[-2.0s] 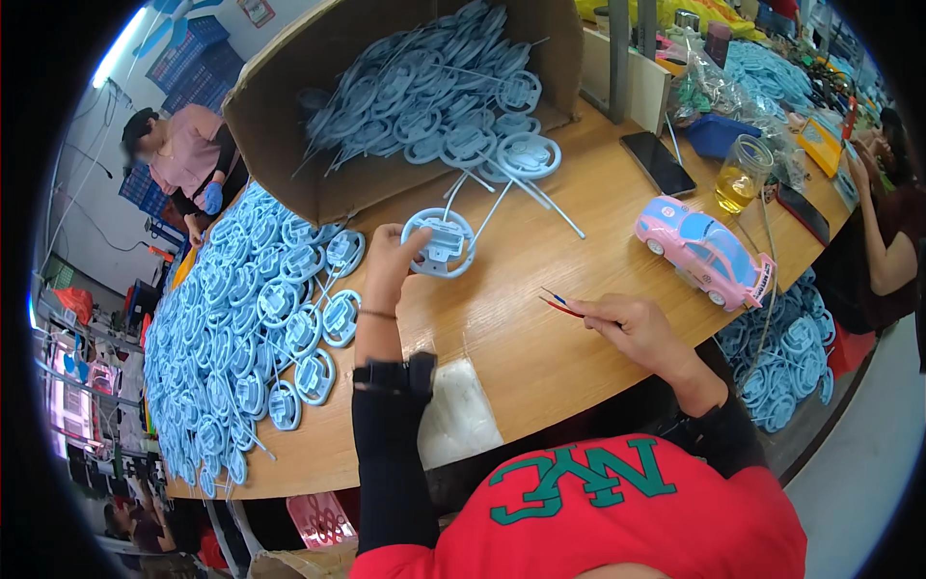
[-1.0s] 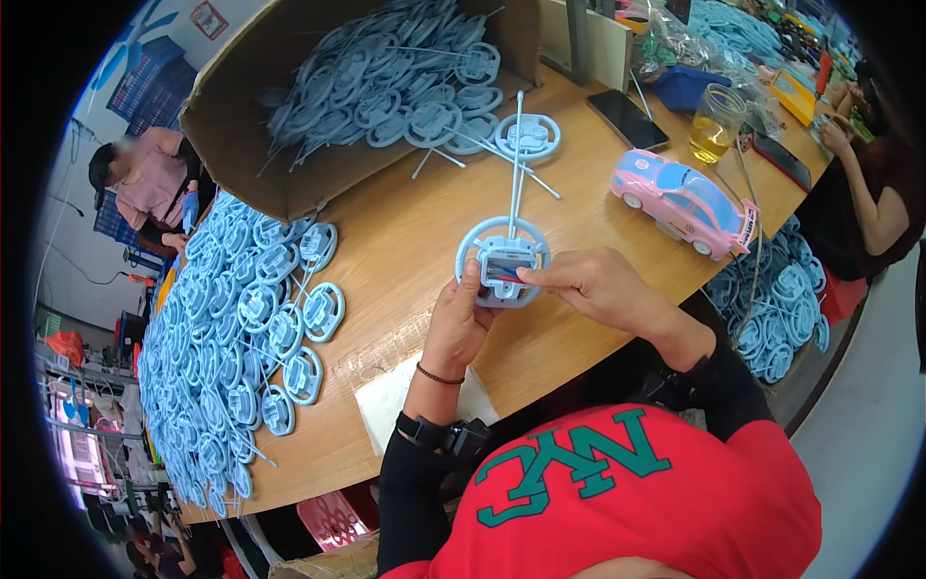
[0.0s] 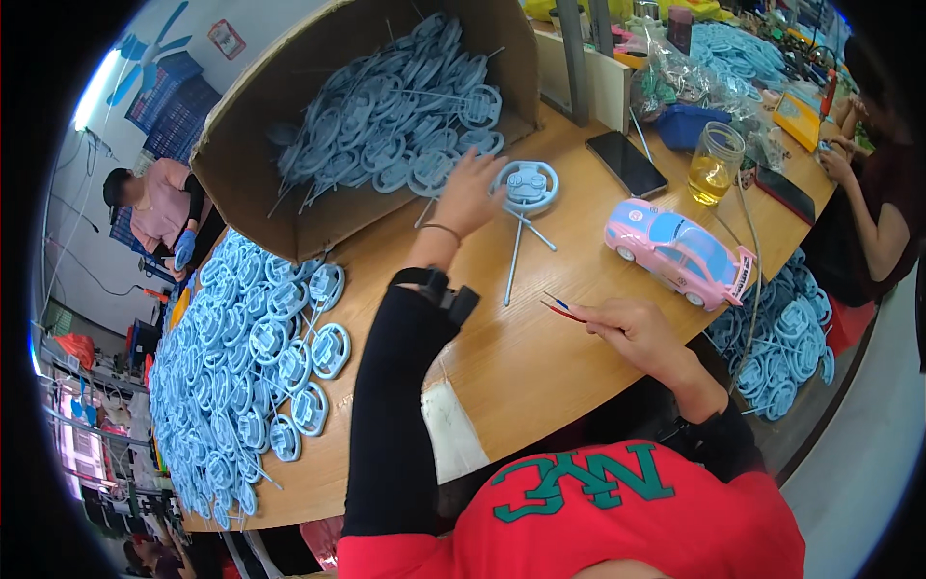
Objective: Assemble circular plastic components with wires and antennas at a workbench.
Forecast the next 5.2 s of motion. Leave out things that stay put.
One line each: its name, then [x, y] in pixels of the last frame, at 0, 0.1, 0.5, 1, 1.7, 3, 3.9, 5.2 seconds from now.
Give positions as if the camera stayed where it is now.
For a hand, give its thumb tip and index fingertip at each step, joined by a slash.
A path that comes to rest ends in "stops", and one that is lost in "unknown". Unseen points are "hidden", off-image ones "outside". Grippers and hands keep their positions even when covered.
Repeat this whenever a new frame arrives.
red and blue probe wires: [564, 308] [574, 306] [582, 278] [555, 268] [523, 314] [504, 332] [565, 297] [519, 318]
blue steering-wheel remote with antenna: [525, 185] [535, 183] [543, 249] [544, 331] [488, 304] [498, 321] hidden hidden
blue steering-wheel remote with antenna: [431, 171] [431, 171] [431, 171] [431, 171] [431, 171] [431, 171] [455, 177] [474, 312]
left hand: [502, 190]/[503, 160] [530, 205]/[528, 171] [525, 275]/[528, 251] [504, 317]/[500, 283] [465, 305]/[478, 291] [468, 309]/[489, 302] [433, 185]/[423, 188] [467, 297]/[478, 288]
right hand: [593, 329]/[576, 310] [600, 326]/[583, 307] [601, 310]/[589, 281] [582, 308]/[568, 269] [571, 326]/[540, 314] [537, 343]/[517, 333] [581, 322]/[564, 299] [549, 326]/[528, 311]

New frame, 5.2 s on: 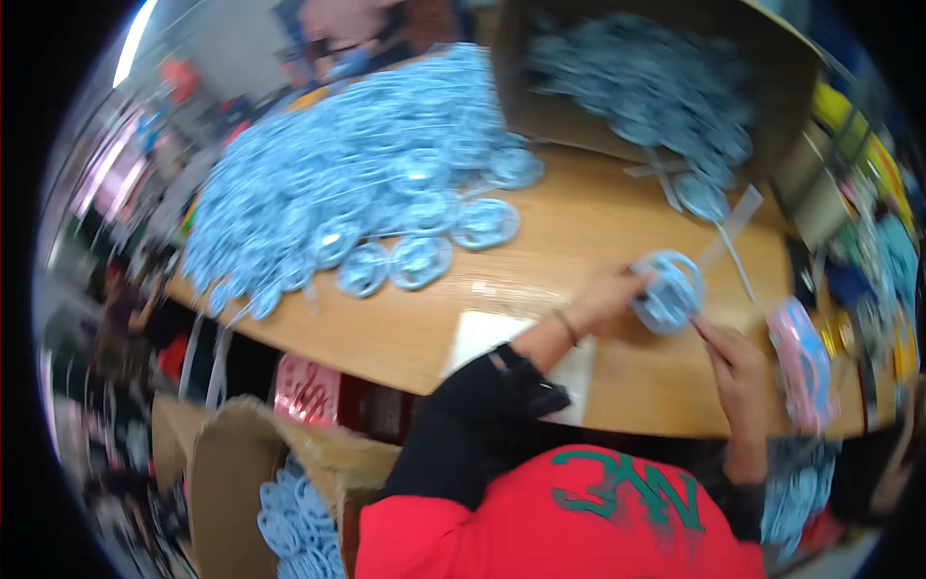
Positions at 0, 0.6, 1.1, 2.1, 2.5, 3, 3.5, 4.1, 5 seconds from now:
red and blue probe wires: [696, 323] [674, 315] [677, 318] [721, 342] [695, 325] [686, 329] [682, 326] [691, 339] [714, 381]
blue steering-wheel remote with antenna: [702, 197] [702, 197] [702, 197] [707, 195] [689, 305] [689, 318] [685, 314] [492, 144] hidden
left hand: [657, 274]/[664, 273] [656, 283]/[665, 282] [661, 280]/[677, 293] [696, 207]/[697, 198] [674, 276]/[674, 279] [671, 293]/[676, 297] [674, 285]/[684, 305] [456, 139]/[473, 128] [663, 49]/[631, 35]
right hand: [712, 346]/[706, 323] [693, 348]/[685, 324] [693, 345]/[685, 327] [728, 371]/[729, 347] [710, 356]/[705, 334] [701, 361]/[695, 339] [692, 356]/[689, 336] [703, 370]/[700, 344] [722, 404]/[717, 385]

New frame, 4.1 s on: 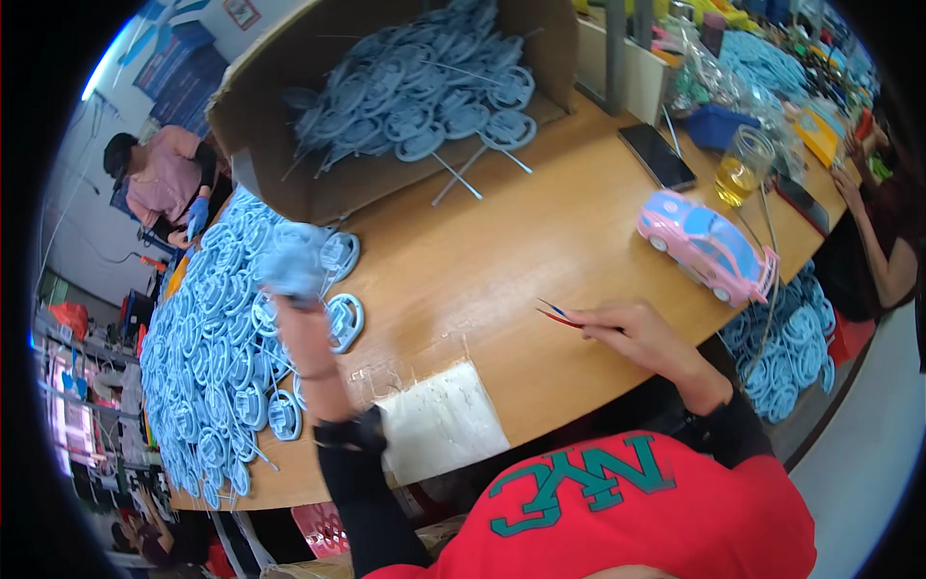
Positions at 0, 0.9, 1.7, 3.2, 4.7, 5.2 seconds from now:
red and blue probe wires: [558, 314] [616, 329] [617, 309] [613, 309] [536, 319] [531, 327]
blue steering-wheel remote with antenna: hidden hidden hidden [439, 268] [521, 294] [530, 307]
blue steering-wheel remote with antenna: hidden hidden [498, 195] [547, 240] stops
left hand: [263, 283]/[274, 259] [402, 52]/[373, 59] [480, 189]/[466, 154] [443, 211]/[423, 177] [493, 296]/[501, 285] [494, 302]/[505, 296]
right hand: [590, 334]/[570, 312] [637, 346]/[621, 330] [638, 329]/[622, 310] [633, 330]/[618, 309] [578, 334]/[552, 317] [572, 342]/[548, 331]

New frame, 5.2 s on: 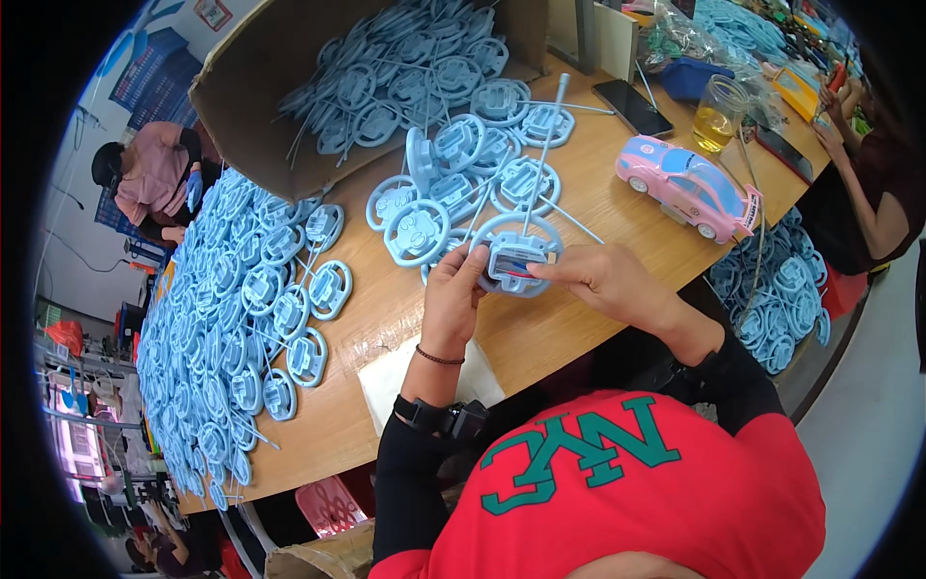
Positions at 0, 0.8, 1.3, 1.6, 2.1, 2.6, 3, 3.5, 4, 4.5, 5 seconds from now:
red and blue probe wires: [518, 269] [524, 270] [537, 263] [550, 257] [542, 247] [504, 240] [511, 246] [507, 256] [527, 248] [500, 248] [499, 253]
blue steering-wheel remote with antenna: [517, 255] [518, 255] [287, 206] [185, 224] hidden hidden hidden hidden hidden hidden hidden
blue steering-wheel remote with antenna: [420, 156] [420, 156] [420, 156] [420, 156] [397, 160] [500, 223] [504, 229] [397, 213] hidden hidden hidden
blue steering-wheel remote with antenna: [417, 232] [417, 232] [417, 232] [417, 232] [417, 232] [417, 232] [417, 232] [418, 233] [420, 233] [457, 228] [496, 236]
left hand: [479, 248]/[490, 243] [490, 249]/[516, 248] [291, 236]/[250, 225] [343, 131]/[354, 134] [366, 162]/[377, 152] [463, 227]/[472, 214] [468, 225]/[491, 218] [359, 227]/[365, 207] [412, 253]/[417, 208] [423, 225]/[437, 209] [458, 237]/[472, 222]
right hand: [561, 282]/[535, 272] [565, 282]/[539, 272] [571, 280]/[547, 262] [580, 275]/[561, 257] [575, 265]/[555, 244] [546, 251]/[524, 239] [549, 257]/[525, 245] [546, 270]/[520, 255] [561, 263]/[541, 246] [545, 264]/[517, 249] [544, 264]/[516, 251]

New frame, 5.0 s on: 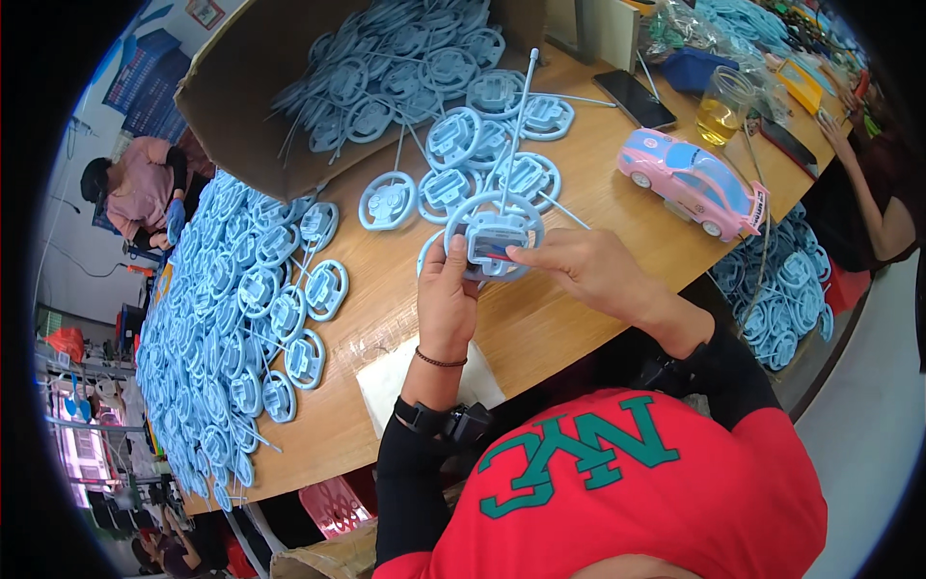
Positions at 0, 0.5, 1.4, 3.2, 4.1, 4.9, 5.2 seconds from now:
red and blue probe wires: [498, 253] [499, 257] [522, 251] [522, 248] [503, 264] [500, 269] [521, 255]
blue steering-wheel remote with antenna: [388, 201] [388, 201] [371, 191] [131, 307] hidden hidden hidden
blue steering-wheel remote with antenna: [438, 258] [438, 258] [438, 258] [438, 258] [499, 249] [480, 248] [147, 246]
left hand: [455, 237]/[469, 221] [457, 235]/[488, 227] [375, 199]/[361, 188] [298, 223]/[302, 197] [459, 246]/[463, 238] [418, 247]/[438, 231] [170, 252]/[194, 203]
right hand: [545, 264]/[515, 252] [540, 270]/[513, 255] [560, 264]/[534, 248] [561, 266]/[535, 246] [552, 278]/[520, 261] [544, 284]/[518, 269] [562, 274]/[537, 254]

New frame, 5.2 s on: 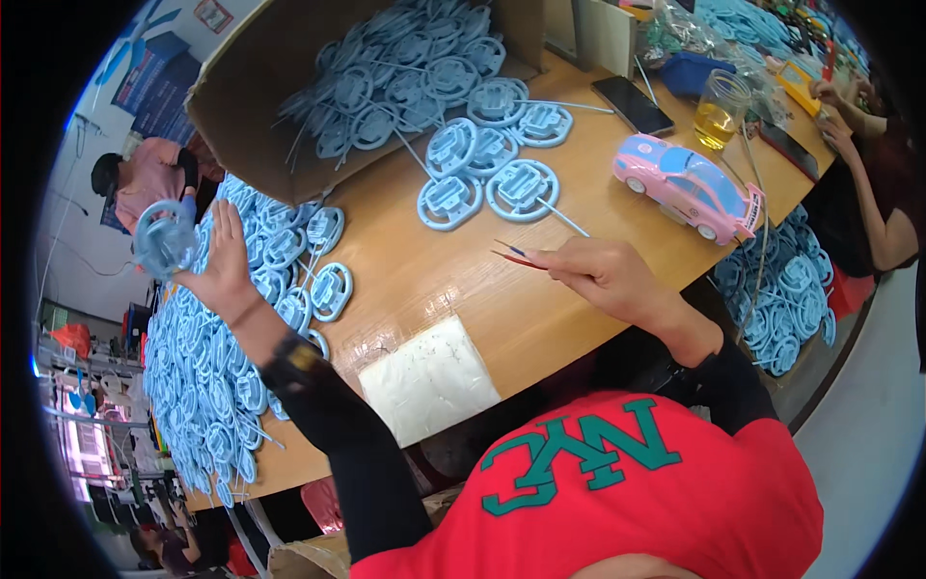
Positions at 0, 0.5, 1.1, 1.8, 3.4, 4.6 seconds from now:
red and blue probe wires: [518, 256] [553, 249] [525, 241] [508, 256] [515, 266] [500, 249]
blue steering-wheel remote with antenna: [451, 146] [463, 141] [474, 211] [506, 241] [486, 246] hidden
blue steering-wheel remote with antenna: [449, 200] [449, 200] [449, 200] [449, 200] [449, 200] [492, 237]
left hand: [187, 245]/[211, 201] [458, 134]/[428, 139] [466, 193]/[451, 174] [471, 231]/[485, 220] [444, 236]/[449, 221] [472, 238]/[467, 220]
right hand: [558, 275]/[533, 255] [582, 272]/[560, 250] [561, 257]/[537, 237] [550, 269]/[526, 258] [547, 279]/[526, 266] [543, 263]/[519, 249]

